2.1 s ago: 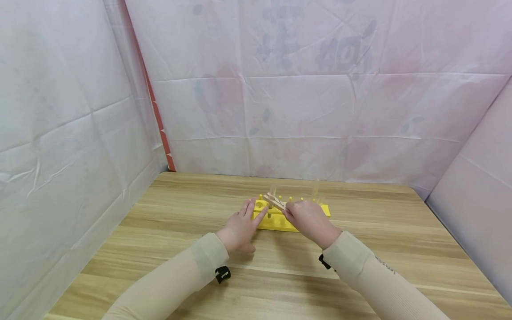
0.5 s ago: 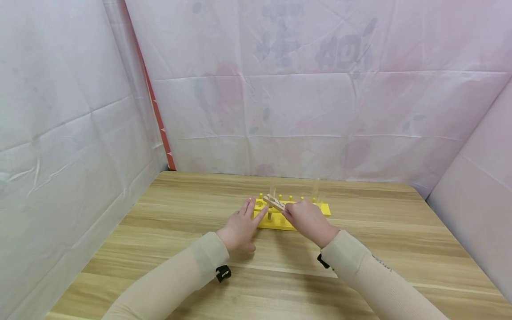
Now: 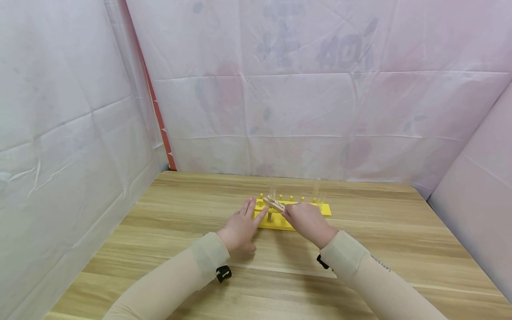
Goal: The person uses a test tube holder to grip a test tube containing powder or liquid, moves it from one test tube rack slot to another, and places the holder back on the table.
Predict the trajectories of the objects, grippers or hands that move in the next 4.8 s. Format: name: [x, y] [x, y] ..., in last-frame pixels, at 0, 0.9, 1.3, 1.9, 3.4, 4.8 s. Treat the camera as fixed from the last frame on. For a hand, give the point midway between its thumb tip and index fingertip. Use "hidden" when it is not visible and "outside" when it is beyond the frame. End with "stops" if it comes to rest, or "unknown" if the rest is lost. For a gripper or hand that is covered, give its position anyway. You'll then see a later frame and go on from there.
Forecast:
wooden test tube holder: [277, 204] [276, 202] [277, 201] [279, 200] [281, 196] [282, 190]
right hand: [293, 220] [294, 217] [295, 217] [298, 215] [301, 213] [302, 208]

